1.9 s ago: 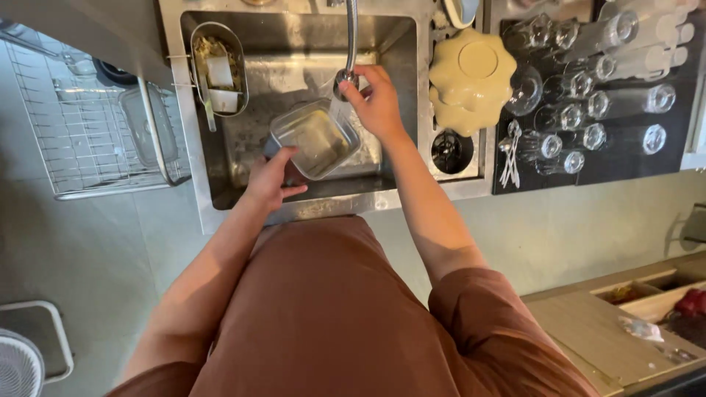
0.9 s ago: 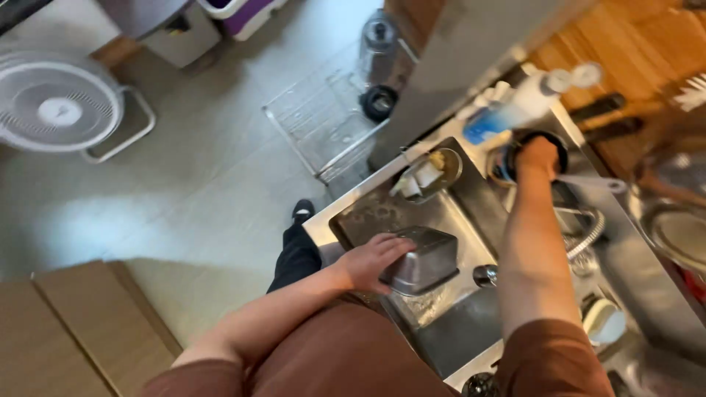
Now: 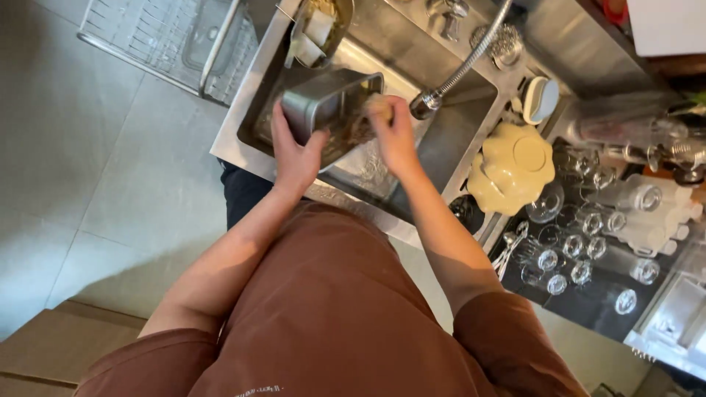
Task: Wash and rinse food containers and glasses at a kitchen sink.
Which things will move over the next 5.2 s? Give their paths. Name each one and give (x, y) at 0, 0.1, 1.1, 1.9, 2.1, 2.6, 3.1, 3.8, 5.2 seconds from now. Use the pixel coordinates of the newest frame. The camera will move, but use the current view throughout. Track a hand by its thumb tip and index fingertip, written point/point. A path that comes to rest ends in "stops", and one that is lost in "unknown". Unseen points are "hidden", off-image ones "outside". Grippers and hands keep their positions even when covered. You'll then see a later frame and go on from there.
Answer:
rectangular stainless steel food container: (331, 110) (331, 108) (343, 119) (335, 114) (331, 108) (336, 120) (344, 119) (337, 115) (329, 89)
brown scrubbing sponge: (378, 108) (351, 115) (317, 139) (289, 128) (286, 134) (290, 142) (296, 113) (287, 116) (309, 117)
left hand: (322, 133)/(283, 98) (318, 127)/(281, 91) (308, 123)/(288, 85) (277, 105)/(274, 74) (259, 95)/(273, 69) (269, 97)/(284, 74) (277, 94)/(290, 70) (265, 98)/(296, 83) (287, 144)/(298, 132)
right hand: (378, 112)/(379, 99) (354, 133)/(350, 119) (322, 157)/(313, 145) (288, 134)/(286, 133) (290, 132)/(287, 132) (293, 142)/(293, 139) (295, 137)/(299, 133) (287, 117)/(287, 117) (306, 118)/(303, 110)

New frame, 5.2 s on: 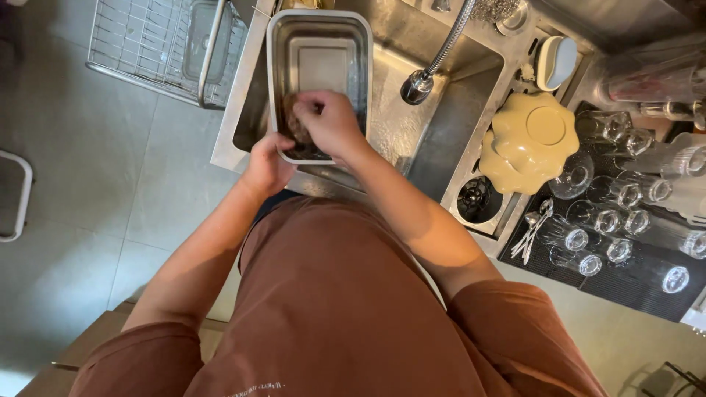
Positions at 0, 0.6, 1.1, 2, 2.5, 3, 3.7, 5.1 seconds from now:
rectangular stainless steel food container: (320, 84) (302, 83) (326, 89) (317, 89) (317, 88) (322, 89) (318, 89) (325, 103)
brown scrubbing sponge: (297, 117) (289, 109) (297, 121) (292, 125) (287, 93) (297, 103) (293, 100) (291, 91)
left hand: (285, 146)/(295, 132) (263, 102)/(307, 99) (277, 97)/(297, 81) (267, 102)/(297, 91) (266, 100)/(300, 88) (270, 102)/(305, 91) (267, 98)/(302, 92) (283, 120)/(301, 101)
right hand: (294, 119)/(292, 111) (296, 120)/(289, 117) (304, 143)/(297, 140) (301, 130)/(297, 125) (296, 106)/(293, 99) (302, 101)/(295, 94) (299, 96)/(292, 88) (296, 103)/(292, 89)

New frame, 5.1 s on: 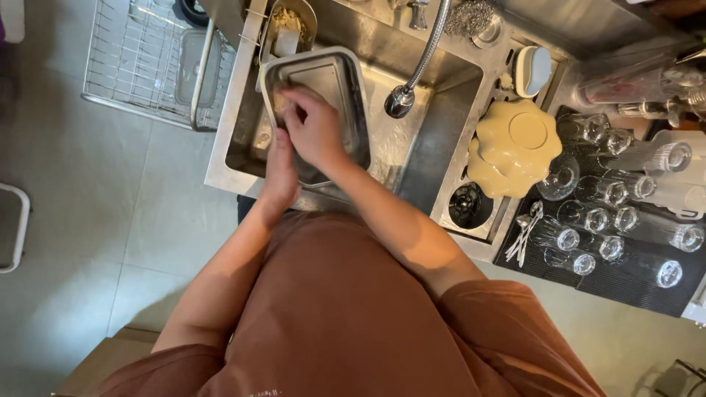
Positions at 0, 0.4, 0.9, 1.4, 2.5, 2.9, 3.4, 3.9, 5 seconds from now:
rectangular stainless steel food container: (317, 112) (322, 118) (337, 126) (321, 130) (328, 125) (330, 124) (333, 123) (334, 127) (321, 126)
brown scrubbing sponge: (282, 103) (287, 132) (288, 138) (299, 150) (271, 129) (276, 123) (283, 125) (291, 123) (287, 139)
left hand: (275, 130)/(292, 112) (265, 117)/(281, 109) (255, 128)/(296, 122) (242, 125)/(278, 108) (244, 125)/(291, 111) (243, 125)/(284, 108) (249, 120)/(293, 104) (251, 118)/(292, 100) (249, 114)/(274, 91)
right hand: (288, 114)/(283, 101) (290, 142)/(282, 133) (298, 147)/(291, 144) (308, 158)/(295, 150) (279, 135)/(278, 130) (276, 123)/(274, 119) (287, 121)/(286, 112) (307, 146)/(301, 143) (298, 156)/(290, 151)

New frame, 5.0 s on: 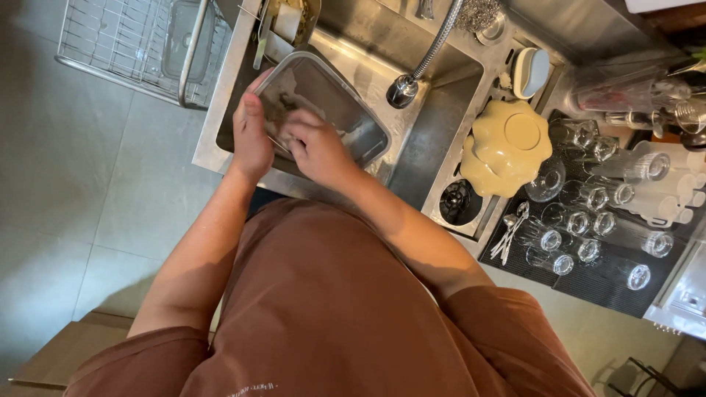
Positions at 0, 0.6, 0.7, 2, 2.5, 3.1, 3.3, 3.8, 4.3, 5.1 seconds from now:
rectangular stainless steel food container: (322, 114) (330, 117) (338, 126) (325, 117) (333, 109) (342, 110) (337, 112) (332, 89) (325, 89) (336, 77)
brown scrubbing sponge: (286, 126) (304, 108) (289, 107) (275, 120) (275, 104) (284, 107) (291, 108) (285, 127) (282, 114) (290, 100)
left hand: (250, 96)/(275, 75) (259, 124)/(266, 96) (276, 135)/(285, 115) (248, 113)/(293, 109) (261, 118)/(296, 105) (267, 116)/(290, 94) (267, 115)/(297, 99) (282, 131)/(279, 88) (250, 114)/(286, 107) (261, 104)/(293, 95)
right hand: (297, 144)/(289, 138) (299, 106)/(299, 100) (293, 108)/(293, 100) (280, 127)/(276, 126) (276, 107)/(281, 98) (287, 107)/(287, 96) (297, 105)/(305, 100) (286, 126)/(287, 126) (285, 116)/(285, 110) (294, 102)/(293, 100)

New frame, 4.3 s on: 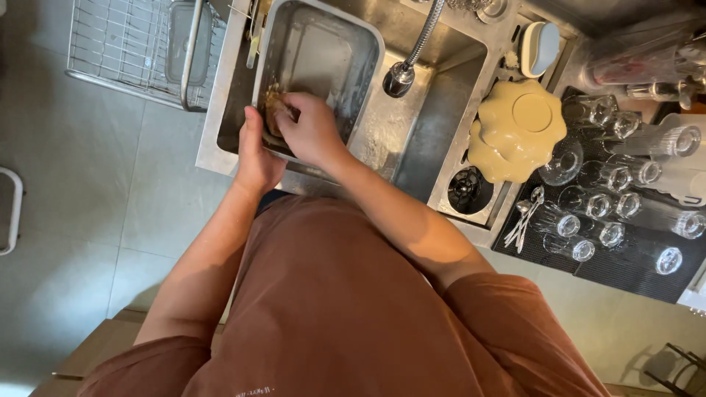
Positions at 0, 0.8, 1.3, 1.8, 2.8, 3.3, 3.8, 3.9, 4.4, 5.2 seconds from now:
rectangular stainless steel food container: (318, 81) (327, 66) (318, 92) (319, 96) (325, 90) (327, 98) (324, 90) (325, 98) (324, 121) (333, 127)
brown scrubbing sponge: (276, 109) (284, 94) (290, 114) (289, 126) (286, 112) (297, 95) (293, 93) (284, 123) (306, 97) (359, 133)
left hand: (242, 111)/(280, 101) (251, 100)/(286, 88) (243, 110)/(276, 90) (244, 116)/(272, 85) (264, 109)/(289, 107) (269, 113)/(287, 107) (263, 109)/(291, 107) (264, 111)/(291, 108) (277, 127)/(291, 127) (315, 122)/(306, 118)
right hand: (279, 111)/(278, 104) (287, 96)/(287, 94) (300, 145)/(297, 142) (295, 146)/(295, 146) (289, 107)/(289, 105) (293, 96)/(292, 95) (292, 92)/(290, 88) (290, 102)/(287, 98) (302, 95)/(301, 87) (377, 116)/(355, 115)

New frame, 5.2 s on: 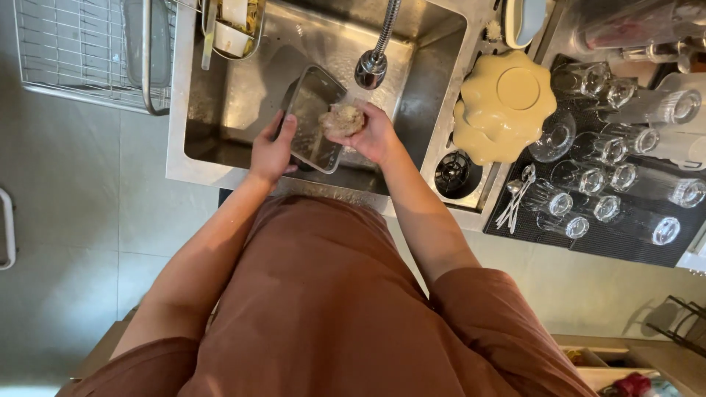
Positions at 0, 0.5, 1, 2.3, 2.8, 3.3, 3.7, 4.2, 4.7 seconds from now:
rectangular stainless steel food container: (313, 118) (317, 105) (303, 101) (323, 94) (346, 87) (321, 100) (344, 108) (344, 101) (314, 87)
brown scrubbing sponge: (343, 120) (349, 117) (349, 112) (353, 118) (394, 132) (362, 123) (368, 143) (369, 142) (362, 110)
left hand: (292, 117)/(284, 110) (293, 104)/(284, 101) (277, 104)/(268, 102) (309, 100)/(294, 91) (339, 82)/(325, 82) (303, 82)/(309, 98) (365, 103)/(339, 94) (335, 105)/(299, 83) (306, 124)/(274, 62)
right hand: (360, 100)/(337, 102) (356, 102)/(351, 96) (366, 86)/(345, 81) (349, 90)/(349, 84) (396, 113)/(393, 106) (352, 118)/(356, 102) (383, 110)/(367, 116) (367, 129)/(363, 116) (368, 86)/(356, 82)

